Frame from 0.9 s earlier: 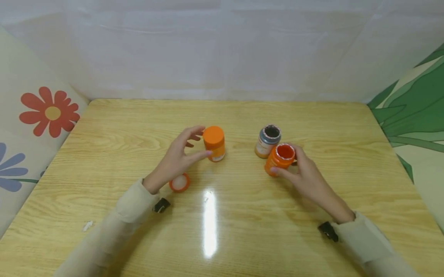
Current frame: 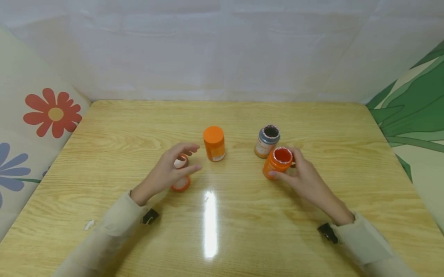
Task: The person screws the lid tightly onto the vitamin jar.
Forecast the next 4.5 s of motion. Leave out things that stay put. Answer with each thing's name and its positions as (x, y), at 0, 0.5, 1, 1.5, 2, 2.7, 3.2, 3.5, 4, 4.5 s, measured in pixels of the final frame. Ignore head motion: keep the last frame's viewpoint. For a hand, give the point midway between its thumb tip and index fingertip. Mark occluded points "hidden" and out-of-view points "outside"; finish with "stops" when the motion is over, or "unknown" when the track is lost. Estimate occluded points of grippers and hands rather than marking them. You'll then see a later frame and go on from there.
orange vitamin jar: (277, 164) (277, 165) (276, 167) (275, 167) (275, 169) (274, 168) (275, 168) (274, 169) (274, 170) (273, 172)
left hand: (199, 158) (196, 163) (190, 171) (186, 175) (183, 178) (183, 184) (182, 185) (182, 186) (185, 182) (189, 180)
right hand: (278, 161) (277, 163) (277, 166) (275, 168) (274, 168) (273, 168) (273, 168) (273, 168) stops

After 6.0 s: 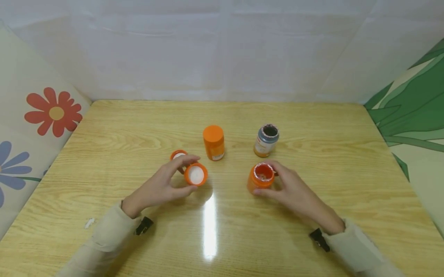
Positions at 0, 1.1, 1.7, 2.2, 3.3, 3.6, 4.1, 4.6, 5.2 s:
orange vitamin jar: (261, 178) (256, 183) (254, 184) (253, 185) (244, 190) (242, 190) (240, 193) (239, 196) (237, 199)
larger orange lid: (196, 175) (199, 176) (202, 176) (204, 177) (210, 179) (216, 179) (223, 184) (229, 187) (233, 187)
left hand: (197, 176) (202, 179) (206, 179) (208, 179) (213, 182) (218, 182) (226, 188) (231, 191) (236, 190)
right hand: (258, 179) (252, 186) (250, 187) (249, 187) (240, 193) (238, 195) (234, 197) stops

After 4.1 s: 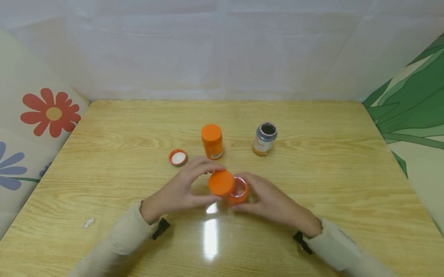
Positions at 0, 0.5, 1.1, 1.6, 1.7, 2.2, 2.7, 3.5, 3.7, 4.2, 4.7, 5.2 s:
orange vitamin jar: (239, 192) (237, 195) (235, 198) stops
larger orange lid: (221, 183) (227, 186) (231, 186) stops
left hand: (224, 187) (230, 189) (235, 189) (236, 191) (236, 191) (240, 195) (234, 191) (241, 190) stops

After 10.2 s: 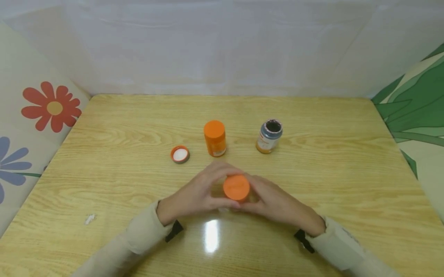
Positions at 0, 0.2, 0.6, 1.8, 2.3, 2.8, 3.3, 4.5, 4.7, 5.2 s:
orange vitamin jar: (237, 199) (237, 198) (237, 198) (237, 198) (238, 198) (237, 197) (237, 198) (239, 170) stops
larger orange lid: (237, 186) (237, 187) (236, 186) (236, 185) (237, 186) (236, 186) (236, 186) (240, 160) stops
left hand: (243, 193) (242, 192) (242, 190) (244, 191) (243, 190) (243, 192) (245, 191) (228, 175) (225, 173) (214, 171)
right hand: (233, 191) (232, 193) (232, 194) (234, 191) (231, 193) (233, 192) (233, 192) (234, 170) (235, 168) (246, 166)

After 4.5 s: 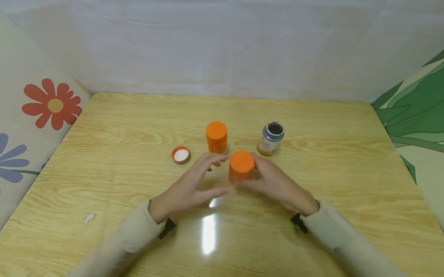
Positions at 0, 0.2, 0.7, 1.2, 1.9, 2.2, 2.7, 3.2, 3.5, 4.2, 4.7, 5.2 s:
blue jar with white label: (271, 138) (271, 138) (271, 138) (271, 138) (271, 138) (271, 138) (271, 138) (271, 139) (271, 139) (272, 140) (274, 143) (274, 149)
left hand: (230, 175) (227, 174) (215, 172) (200, 168) (190, 158) (188, 156) stops
right hand: (236, 171) (237, 169) (247, 168) (263, 161) (270, 155) (273, 154) (281, 142) (275, 136) (273, 135) (275, 135) (277, 139) (277, 145)

